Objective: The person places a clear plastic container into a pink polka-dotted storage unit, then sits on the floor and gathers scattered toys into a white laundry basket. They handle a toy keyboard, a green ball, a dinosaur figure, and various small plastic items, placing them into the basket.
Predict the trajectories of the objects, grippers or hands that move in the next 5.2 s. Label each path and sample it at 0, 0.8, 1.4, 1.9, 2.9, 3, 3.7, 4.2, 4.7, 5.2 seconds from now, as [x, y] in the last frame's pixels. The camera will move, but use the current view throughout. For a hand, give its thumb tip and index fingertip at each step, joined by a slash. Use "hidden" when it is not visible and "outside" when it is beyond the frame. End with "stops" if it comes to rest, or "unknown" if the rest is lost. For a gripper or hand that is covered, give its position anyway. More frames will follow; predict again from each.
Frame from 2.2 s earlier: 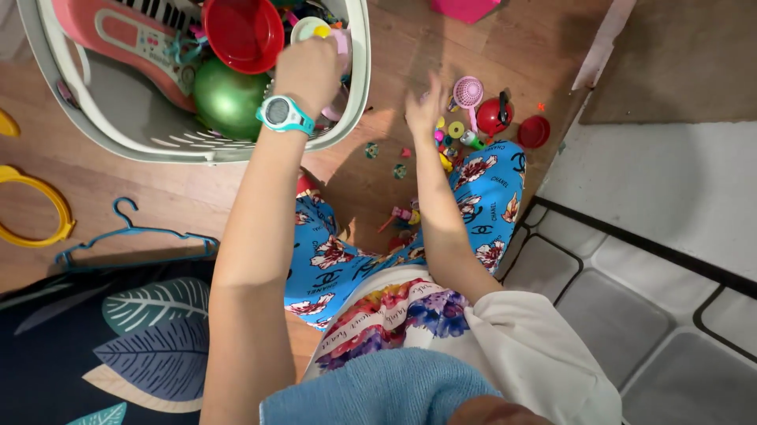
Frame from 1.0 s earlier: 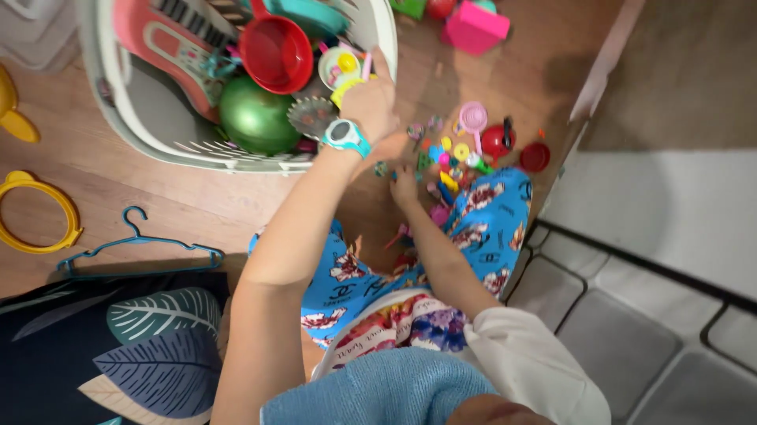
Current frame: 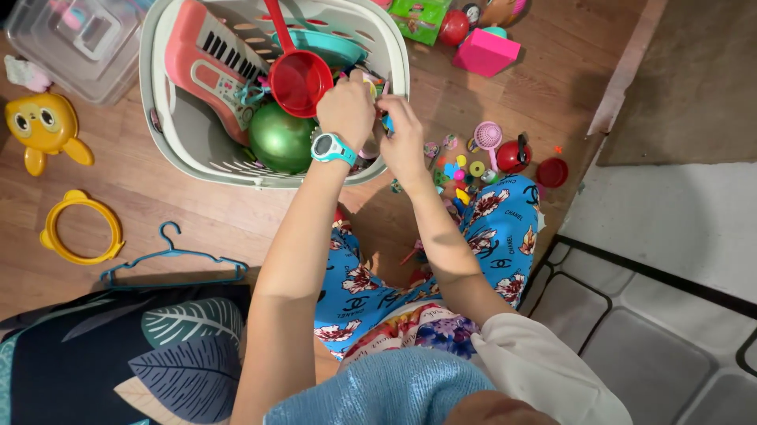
tiny magenta cup: [459, 175] [459, 175] [437, 142] [337, 67] [332, 109] stops
flat blue toy piece: hidden hidden hidden [440, 155] [418, 167] [417, 171] [421, 173] [412, 139] [396, 79] [358, 96]
left hand: [367, 87]/[358, 83] [396, 121]/[397, 91] [407, 94]/[395, 79] [348, 66]/[345, 59] [409, 117]/[395, 84] [409, 120]/[394, 89] [406, 116]/[402, 107] [411, 111]/[409, 100] [374, 75]/[365, 62] [364, 126]/[359, 116]
right hand: [376, 120]/[380, 104] [423, 182]/[438, 161] [430, 147]/[434, 146] [365, 94]/[366, 82] [418, 179]/[417, 165] [419, 176]/[418, 164] [415, 171]/[423, 169] [386, 163]/[396, 143] [400, 91]/[397, 73] [372, 94]/[372, 82]

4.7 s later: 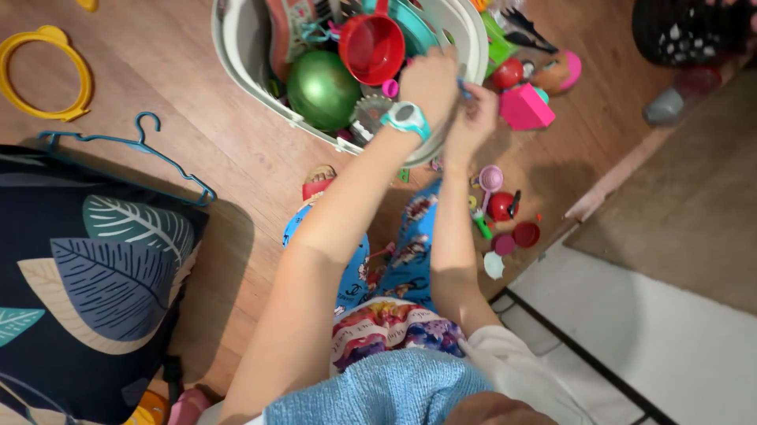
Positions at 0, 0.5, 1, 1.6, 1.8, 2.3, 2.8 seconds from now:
flat blue toy piece: [465, 90] [425, 87] stops
green triangular toy piece: [403, 175] [403, 175] [403, 175] [414, 143] [419, 131] [432, 91] [420, 107]
left hand: [446, 76]/[444, 61] [411, 117]/[409, 106] [417, 124]/[420, 114] [422, 127]/[421, 122] [421, 126]/[418, 124] [421, 122]/[406, 79] [416, 121]/[410, 91]
right hand: [461, 102]/[468, 85] [435, 92]/[442, 82] unknown

